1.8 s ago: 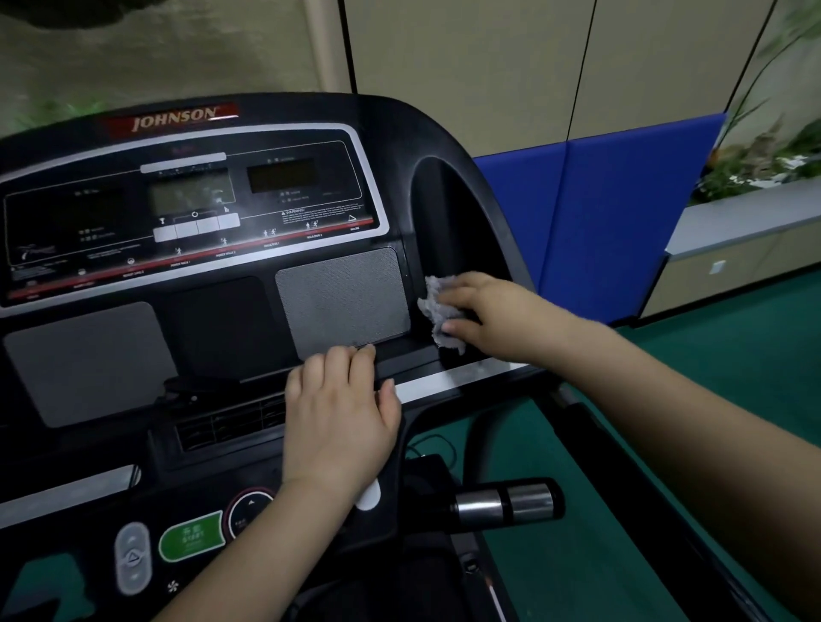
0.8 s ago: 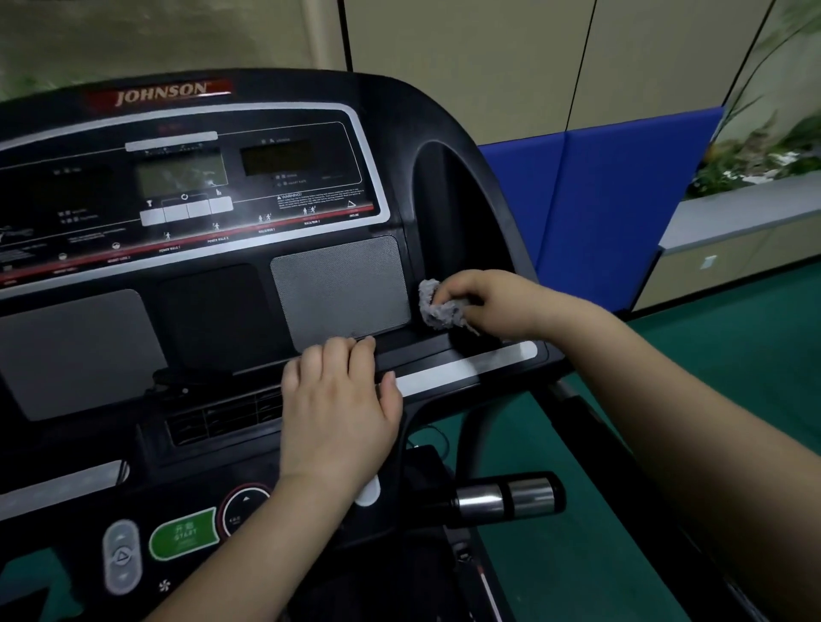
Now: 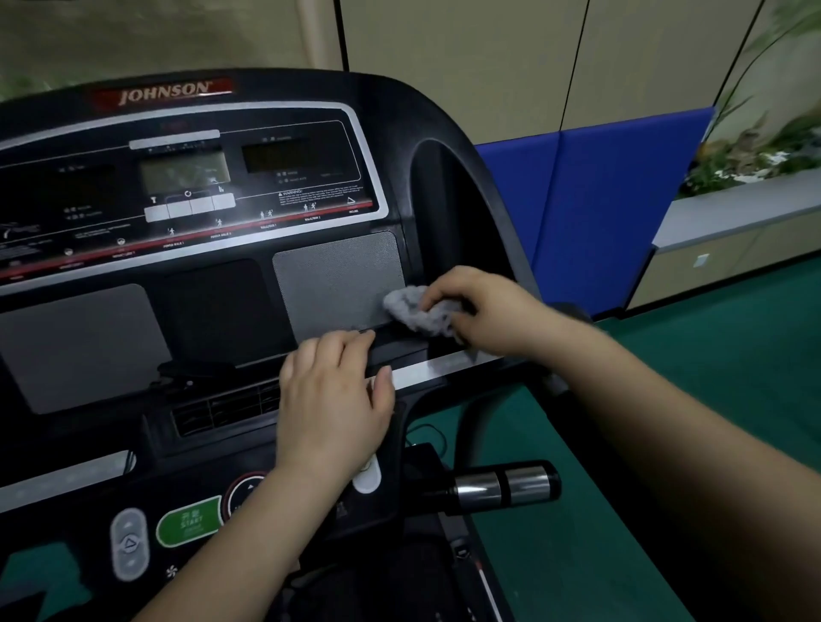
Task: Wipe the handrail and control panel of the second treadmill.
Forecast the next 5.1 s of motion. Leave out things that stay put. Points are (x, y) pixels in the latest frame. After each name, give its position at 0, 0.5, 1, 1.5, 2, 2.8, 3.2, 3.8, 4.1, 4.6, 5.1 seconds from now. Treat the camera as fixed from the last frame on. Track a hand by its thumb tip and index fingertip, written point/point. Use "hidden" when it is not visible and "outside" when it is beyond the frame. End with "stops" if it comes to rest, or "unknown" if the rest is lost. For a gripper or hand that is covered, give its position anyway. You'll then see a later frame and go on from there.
gray rag: (421, 312) (421, 310) (378, 323) (520, 287) (319, 361) (500, 318) (640, 440) (571, 399) (578, 411) (574, 395) (517, 398)
left hand: (381, 369)/(366, 338) (346, 388)/(333, 353) (347, 391)/(330, 362) (343, 390)/(326, 355) (270, 405)/(257, 353) (451, 451)/(464, 422) (545, 493)/(509, 459) (542, 489)/(506, 467) (544, 489)/(507, 465) (541, 489)/(508, 468) (537, 492)/(505, 470)
right hand: (459, 316)/(421, 307) (447, 312)/(428, 303) (388, 332)/(376, 317) (537, 323)/(528, 305) (353, 397)/(315, 367) (516, 354)/(496, 333) (655, 469)/(640, 446) (574, 420)/(558, 404) (581, 438)/(570, 421) (583, 401)/(573, 383) (527, 387)/(519, 384)

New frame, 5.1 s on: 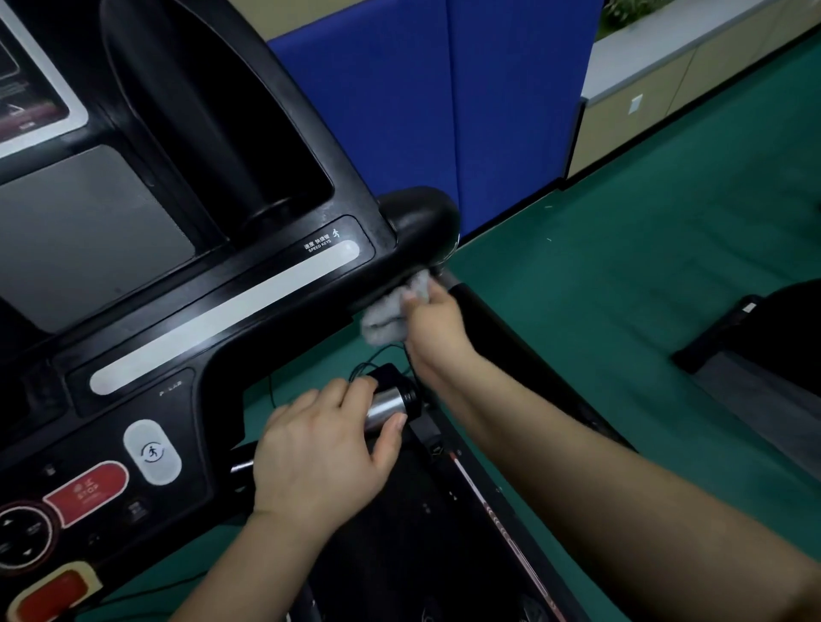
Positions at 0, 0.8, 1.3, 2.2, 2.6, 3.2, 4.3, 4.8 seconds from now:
gray rag: (390, 313) (528, 282) (457, 294) (450, 297) (511, 359) (573, 422) (676, 488) (699, 493)
left hand: (394, 416)/(366, 400) (397, 412)/(366, 400) (397, 412)/(365, 399) (396, 411)/(365, 401) (396, 413)/(367, 391) (394, 411)/(368, 394) (416, 382)/(367, 385) (685, 512)/(667, 487)
right hand: (396, 298)/(392, 297) (532, 307)/(526, 249) (470, 310)/(460, 279) (453, 311)/(439, 298) (522, 379)/(498, 360) (583, 444)/(555, 421) (677, 492)/(687, 489) (709, 514)/(704, 482)

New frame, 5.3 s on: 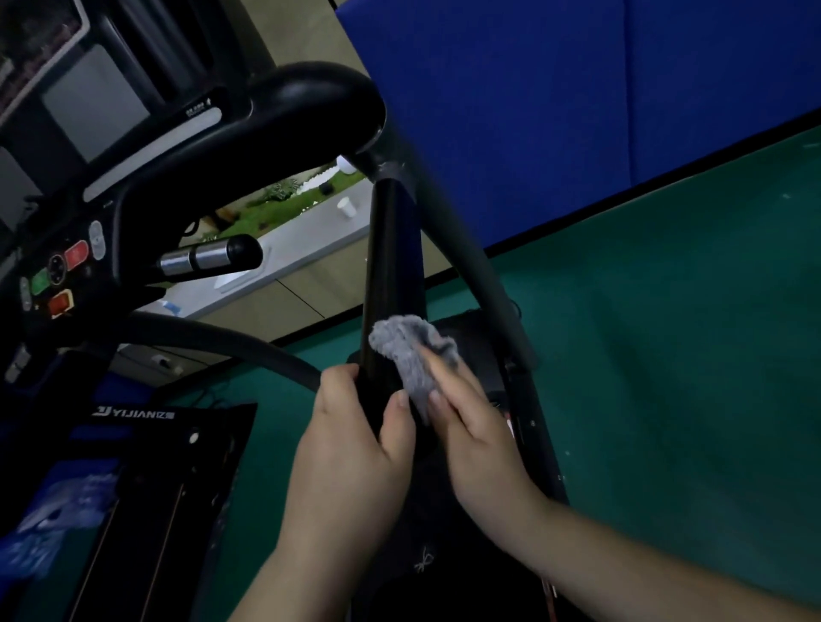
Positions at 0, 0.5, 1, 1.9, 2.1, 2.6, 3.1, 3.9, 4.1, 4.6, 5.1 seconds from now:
gray rag: (410, 353) (407, 207) (397, 185) (338, 357) (362, 311) (361, 363) (362, 410) (350, 400) (366, 310) (370, 223) (367, 196)
left hand: (406, 394)/(375, 367) (402, 395)/(377, 369) (402, 396)/(378, 368) (278, 359)/(292, 326) (359, 299)/(353, 279) (348, 377)/(353, 341) (360, 420)/(365, 378) (345, 422)/(354, 381) (353, 324)/(370, 292) (363, 235)/(379, 223) (361, 210)/(371, 196)
right hand: (429, 391)/(410, 341) (413, 228)/(404, 201) (410, 200)/(397, 179) (336, 389)/(306, 332) (371, 326)/(342, 292) (371, 292)/(392, 273) (369, 288)/(394, 270) (362, 298)/(381, 278) (367, 297)/(382, 278) (377, 293)/(379, 281) (377, 292)/(376, 278)

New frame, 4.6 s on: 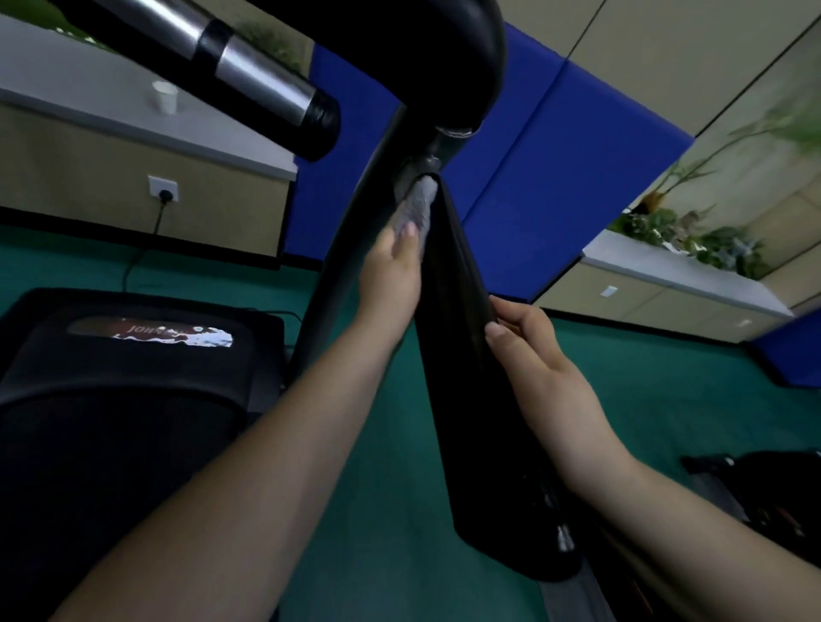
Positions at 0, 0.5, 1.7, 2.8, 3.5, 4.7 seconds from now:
gray rag: (416, 210) (416, 177) (437, 391) (483, 231) (564, 509) outside
left hand: (411, 220)/(411, 214) (408, 187)/(407, 177) (438, 404)/(453, 361) (492, 228)/(474, 220) (561, 544)/(587, 481) outside
right hand: (498, 323)/(483, 304) (500, 322)/(483, 300) (498, 316)/(486, 299) (538, 552)/(523, 418) (513, 552)/(540, 520) outside

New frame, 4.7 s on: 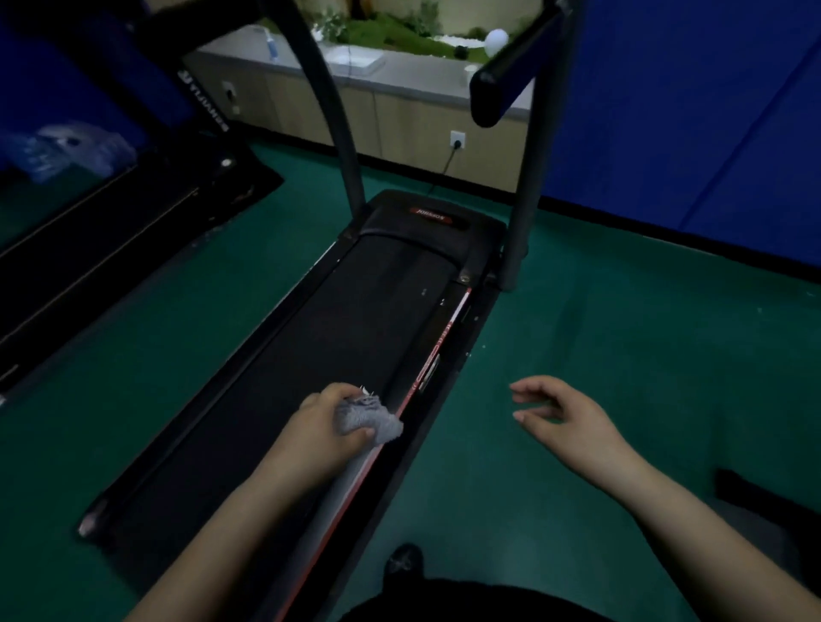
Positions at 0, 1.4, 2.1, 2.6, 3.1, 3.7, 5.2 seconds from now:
gray rag: (367, 418) outside outside outside outside outside (85, 102)
left hand: (372, 426)/(365, 386) outside outside outside outside outside (81, 102)/(93, 95)
right hand: (514, 417)/(511, 393) outside outside outside outside outside (124, 107)/(122, 95)

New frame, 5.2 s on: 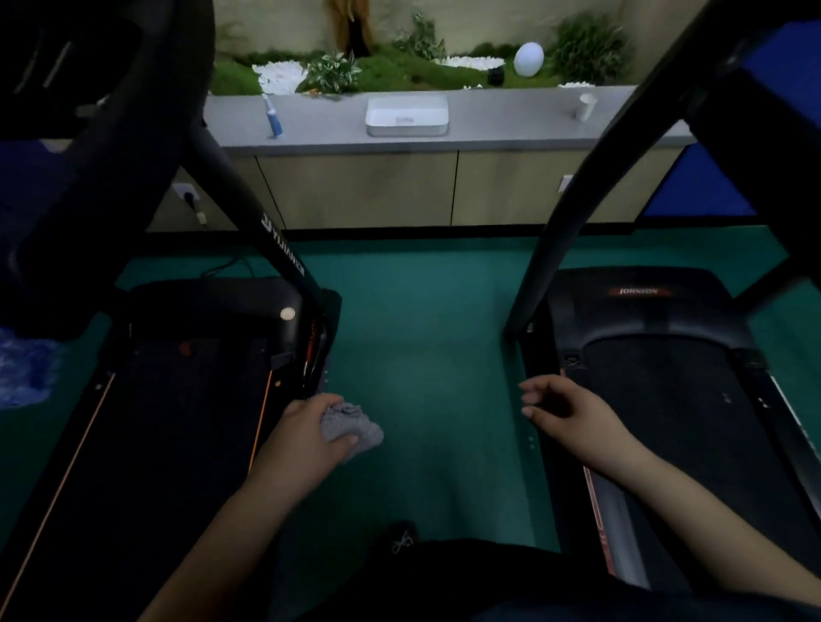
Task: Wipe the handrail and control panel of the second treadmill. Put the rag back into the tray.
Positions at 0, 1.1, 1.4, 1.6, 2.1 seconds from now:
gray rag: (350, 427) (373, 167) (375, 121) (381, 101) (397, 73)
left hand: (354, 436)/(342, 395) (376, 171)/(369, 161) (377, 115)/(369, 121) (381, 102)/(377, 94) (398, 73)/(393, 67)
right hand: (522, 414)/(521, 393) (472, 153)/(469, 136) (460, 108)/(458, 94) (459, 88)/(458, 77) (463, 57)/(461, 50)

